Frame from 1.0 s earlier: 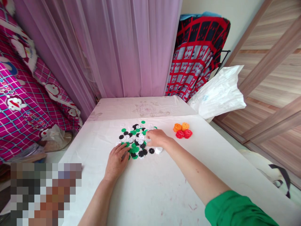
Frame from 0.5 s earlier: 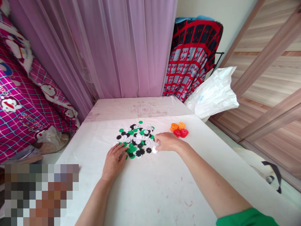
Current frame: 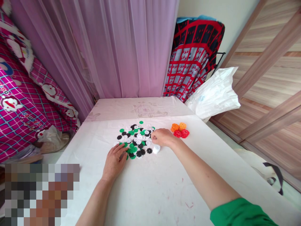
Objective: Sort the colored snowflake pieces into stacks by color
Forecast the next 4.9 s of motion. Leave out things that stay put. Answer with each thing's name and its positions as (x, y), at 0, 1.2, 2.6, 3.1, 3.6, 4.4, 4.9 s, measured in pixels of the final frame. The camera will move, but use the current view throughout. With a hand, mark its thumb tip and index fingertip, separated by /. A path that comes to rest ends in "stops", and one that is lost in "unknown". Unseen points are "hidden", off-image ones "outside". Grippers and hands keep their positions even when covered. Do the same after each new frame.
stack of white snowflake pieces: (156, 149) (156, 149) (157, 148) (167, 145) (184, 141) (188, 138) (188, 139)
white snowflake piece: (154, 137) (158, 144) hidden hidden hidden hidden hidden
right hand: (155, 141)/(153, 142) (159, 150)/(157, 143) (156, 152)/(159, 150) (167, 148)/(170, 147) (183, 144)/(186, 144) (187, 142)/(190, 142) (188, 147)/(186, 145)

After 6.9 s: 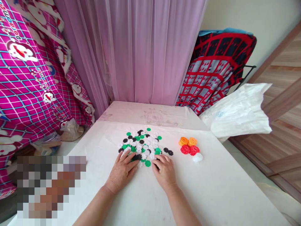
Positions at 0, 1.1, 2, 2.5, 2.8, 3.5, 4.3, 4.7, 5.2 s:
left hand: (134, 166)/(139, 162) (138, 167)/(140, 157) (136, 168)/(137, 157) (136, 168)/(137, 157) (136, 168)/(137, 156) (134, 169)/(137, 159) (133, 171)/(136, 162) (132, 169)/(135, 161) (130, 163)/(133, 152)
right hand: (155, 162)/(152, 163) (149, 165)/(145, 157) (163, 138)/(163, 133) (169, 135)/(170, 131) (162, 145)/(159, 141) (163, 158)/(160, 154) (164, 161)/(161, 155) (158, 163)/(153, 160) (152, 167)/(149, 163)

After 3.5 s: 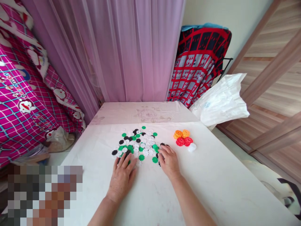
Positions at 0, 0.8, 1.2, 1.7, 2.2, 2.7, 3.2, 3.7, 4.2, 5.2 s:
white snowflake piece: hidden hidden hidden (143, 165) (145, 165) (153, 164) stops
white snowflake piece: hidden hidden hidden hidden hidden hidden (157, 154) (157, 155) (156, 161) (153, 163)
left hand: (134, 169)/(136, 159) (133, 171)/(135, 161) (132, 169)/(134, 161) (129, 164)/(130, 153) (117, 160)/(118, 151) (117, 161)/(118, 152) (118, 160)/(119, 152) (114, 160)/(117, 152) (108, 159)/(111, 152) (109, 159)/(111, 151)
right hand: (161, 153)/(157, 150) (162, 156)/(159, 151) (156, 159)/(152, 157) (151, 164)/(147, 160) (145, 166)/(146, 164) (157, 162)/(155, 160) (157, 156)/(157, 153) (157, 157)/(158, 155) (158, 163)/(156, 160) (171, 160)/(168, 157)

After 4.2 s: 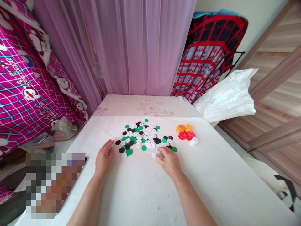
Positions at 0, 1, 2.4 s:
right hand: (159, 154)/(157, 151) (172, 152)/(170, 150) (175, 154)/(175, 152)

